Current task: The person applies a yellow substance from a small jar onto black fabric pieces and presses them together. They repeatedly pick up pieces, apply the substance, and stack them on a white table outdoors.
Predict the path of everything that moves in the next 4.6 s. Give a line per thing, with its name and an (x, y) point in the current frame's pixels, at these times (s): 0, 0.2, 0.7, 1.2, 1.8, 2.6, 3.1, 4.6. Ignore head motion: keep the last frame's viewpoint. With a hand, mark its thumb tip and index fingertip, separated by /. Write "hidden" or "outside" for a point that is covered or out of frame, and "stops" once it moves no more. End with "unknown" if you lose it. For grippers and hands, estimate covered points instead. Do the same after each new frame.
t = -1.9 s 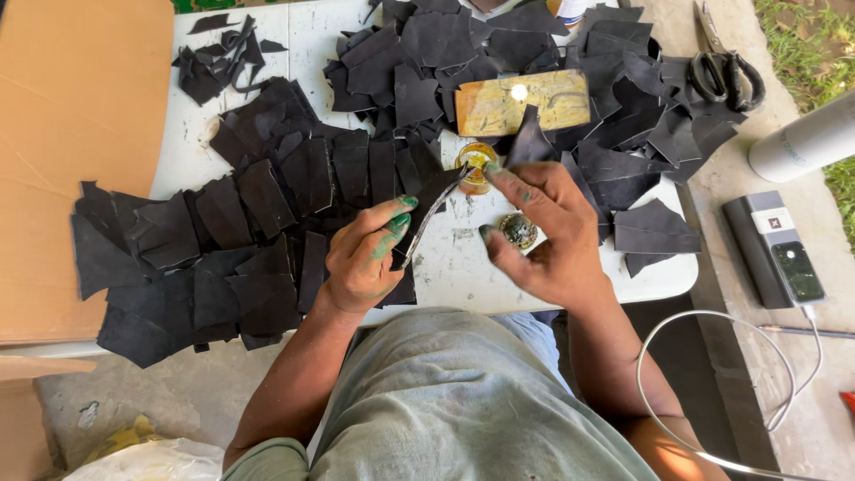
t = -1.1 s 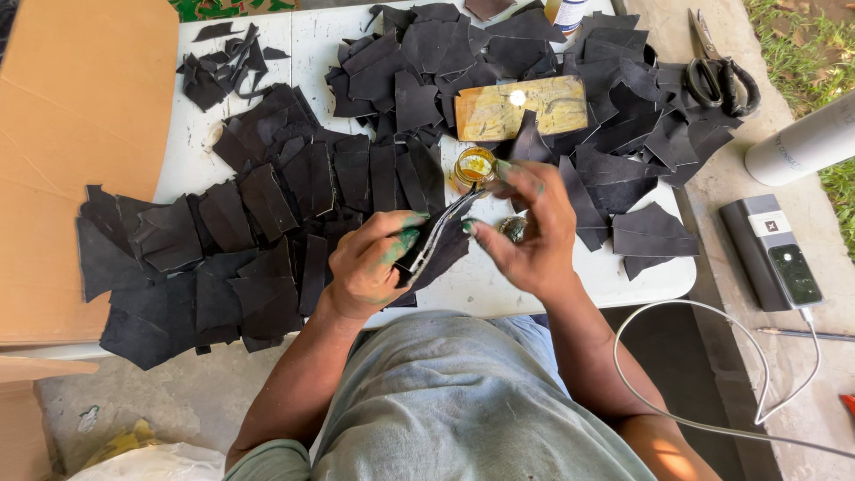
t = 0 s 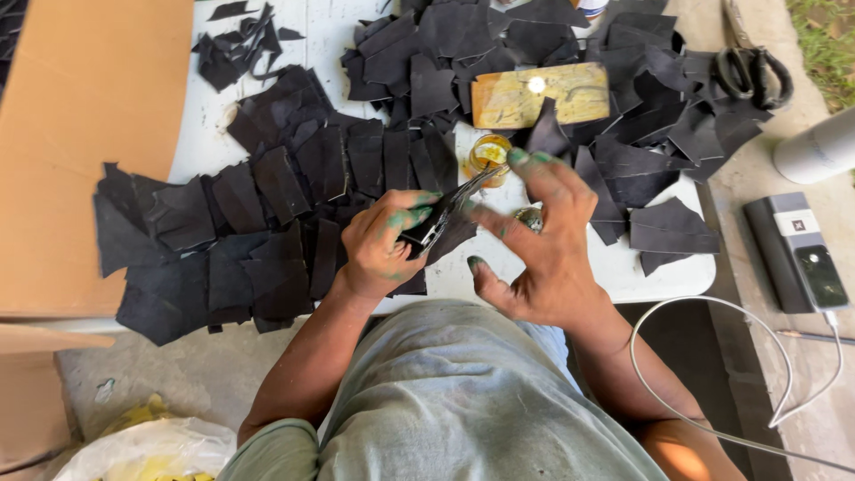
stack of black fabric pieces: (448, 218) (440, 216) (422, 196) (102, 158) (149, 245) (163, 298) hidden (145, 287)
stack of black fabric pieces: (277, 110) (277, 110) (277, 110) (277, 110) (277, 110) (277, 110) (277, 110) (293, 119)
left hand: (434, 215)/(415, 218) (434, 213)/(414, 216) (410, 187)/(398, 175) (91, 144)/(67, 116) (139, 241)/(98, 222) (212, 284)/(215, 256) (186, 150)/(183, 142) (268, 82)/(283, 78)
right hand: (472, 269)/(470, 210) (458, 288)/(448, 225) (447, 299)/(434, 240) (596, 204)/(661, 143) (571, 207)/(614, 155) (563, 203)/(601, 142) (537, 204)/(573, 152) (318, 167)/(322, 92)

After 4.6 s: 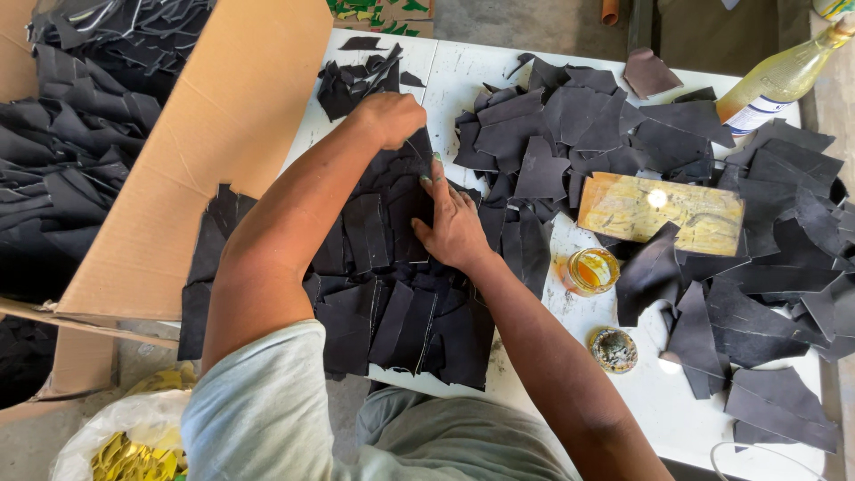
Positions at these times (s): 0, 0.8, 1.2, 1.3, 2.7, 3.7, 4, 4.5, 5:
stack of black fabric pieces: (398, 163) (545, 197) (591, 278) (598, 278) (582, 300) (558, 284) (583, 311) (579, 291) (570, 296)
left hand: (388, 131)/(402, 129) (499, 162)/(516, 98) (541, 223)/(546, 172) (545, 232)/(540, 206) (554, 284)/(546, 261) (543, 293)/(527, 293) (556, 311)/(542, 307) (564, 318)/(541, 316) (546, 318)/(521, 322)
right hand: (416, 224)/(440, 159) (562, 215)/(680, 136) (627, 277)/(744, 207) (627, 283)/(733, 210) (594, 293)/(650, 226) (643, 337)/(646, 290) (668, 357)/(710, 300) (608, 363)/(634, 299) (630, 336)/(668, 282)

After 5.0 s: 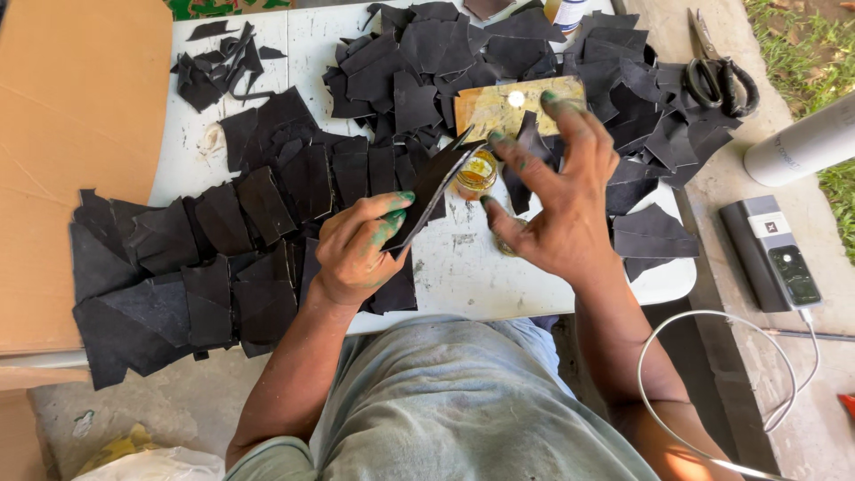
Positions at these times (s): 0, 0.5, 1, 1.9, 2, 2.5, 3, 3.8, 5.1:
stack of black fabric pieces: (430, 191) (404, 184) (417, 186) (438, 188) (438, 194) (433, 187) (427, 184) (420, 188) (430, 200)
left hand: (418, 219)/(393, 227) (392, 206)/(366, 225) (402, 204)/(377, 215) (427, 206)/(400, 217) (426, 207)/(402, 214) (416, 206)/(396, 212) (415, 206)/(393, 208) (402, 206)/(389, 209) (407, 217)/(387, 229)
right hand: (490, 210)/(498, 149) (499, 214)/(492, 165) (501, 216)/(480, 176) (469, 251)/(465, 191) (464, 255)/(460, 193) (449, 260)/(442, 210) (442, 250)/(427, 211) (452, 230)/(430, 215) (484, 220)/(489, 148)

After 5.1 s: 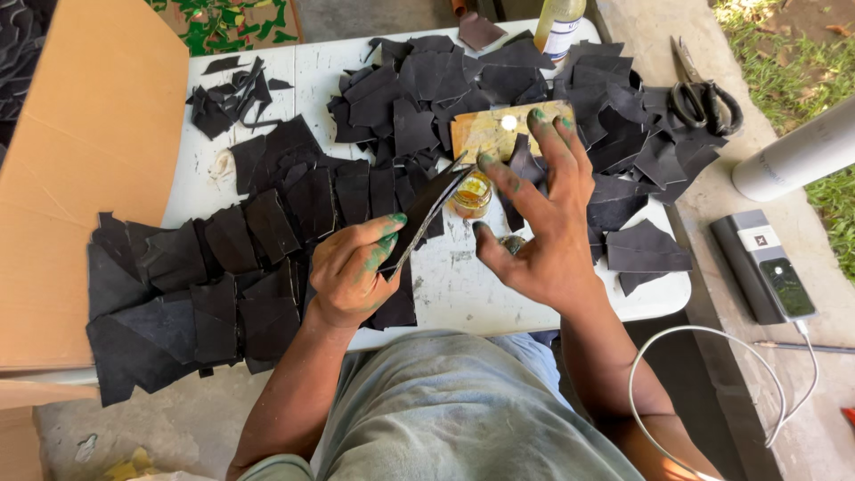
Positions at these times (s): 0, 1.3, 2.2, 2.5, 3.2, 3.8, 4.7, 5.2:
stack of black fabric pieces: (425, 216) (118, 192) (198, 142) (381, 153) (406, 149) (389, 140) stops
stack of black fabric pieces: (274, 152) (274, 152) (274, 152) (274, 152) (274, 152) (274, 152) (282, 136) (221, 99)
small glass jar of yellow glue: (469, 195) (469, 195) (469, 195) (468, 190) (481, 185) (484, 191) (490, 179) (477, 174)
left hand: (404, 233)/(385, 245) (92, 172)/(62, 191) (218, 148)/(203, 137) (387, 159)/(380, 152) (418, 144)/(413, 134) (424, 151)/(408, 123) (275, 115)/(279, 104) (181, 72)/(179, 59)
right hand: (477, 234)/(478, 167) (557, 227)/(632, 148) (503, 229)/(557, 152) (461, 210)/(494, 128) (477, 209)/(516, 133) (477, 210)/(514, 138) (491, 204)/(521, 133) (483, 209)/(480, 173)

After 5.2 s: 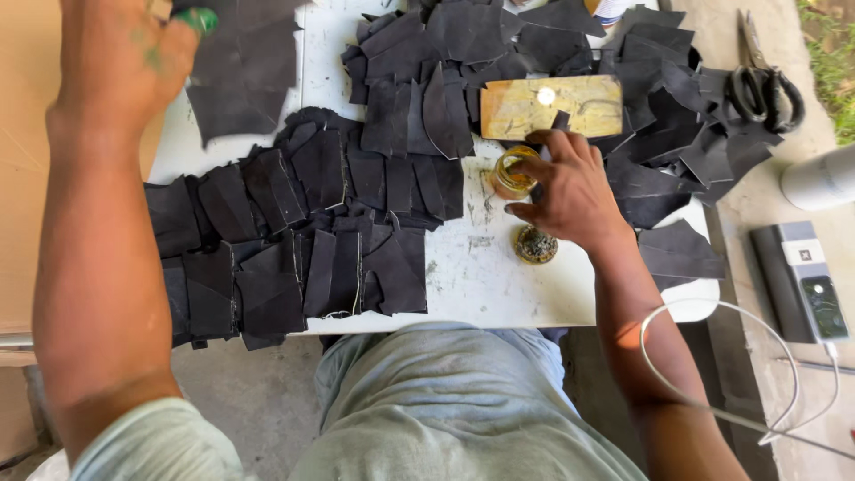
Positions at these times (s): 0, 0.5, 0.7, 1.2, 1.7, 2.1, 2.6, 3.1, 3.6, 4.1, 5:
stack of black fabric pieces: (243, 67) (351, 205) (368, 204) (506, 269) (512, 252) (496, 260) (497, 256) (510, 259) (488, 228) (465, 240) (455, 211)
left hand: (194, 21)/(193, 3) (310, 191)/(306, 182) (324, 188)/(319, 183) (452, 229)/(438, 188) (468, 232)/(463, 190) (466, 248)/(459, 208) (475, 255)/(461, 220) (468, 246)/(457, 240) (446, 247)/(446, 241) (439, 232)/(424, 232) (417, 207)/(397, 211)
right hand: (517, 214)/(520, 174) (520, 224)/(507, 190) (532, 220)/(517, 180) (525, 234)/(571, 147) (551, 221)/(632, 180) (556, 204)/(598, 153) (546, 200)/(584, 165) (543, 202)/(598, 151) (528, 245)/(550, 183) (520, 251)/(528, 215) (541, 248)/(541, 206)

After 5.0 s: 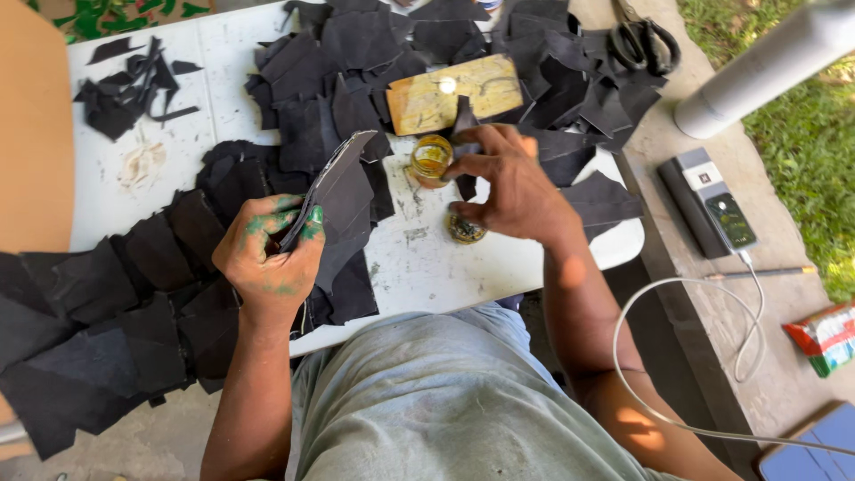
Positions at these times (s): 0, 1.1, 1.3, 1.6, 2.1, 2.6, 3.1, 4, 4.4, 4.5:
stack of black fabric pieces: (334, 198) (378, 205) (372, 207) (369, 206) (365, 201) (361, 202) (372, 205) (374, 214) (369, 211) (366, 207)
left hand: (316, 204)/(294, 213) (357, 211)/(341, 217) (358, 213)/(342, 214) (356, 217)/(340, 213) (350, 220)/(334, 216) (351, 229)/(331, 230) (351, 241)/(331, 243) (364, 232)/(336, 245) (354, 234)/(333, 233) (355, 237)/(332, 236)
right hand: (457, 216)/(446, 176) (400, 277)/(381, 233) (402, 253)/(393, 189) (385, 277)/(357, 234) (390, 258)/(366, 218) (401, 235)/(383, 186) (428, 211)/(424, 160) (413, 247)/(415, 200) (379, 313)/(360, 261) (378, 321)/(353, 273)

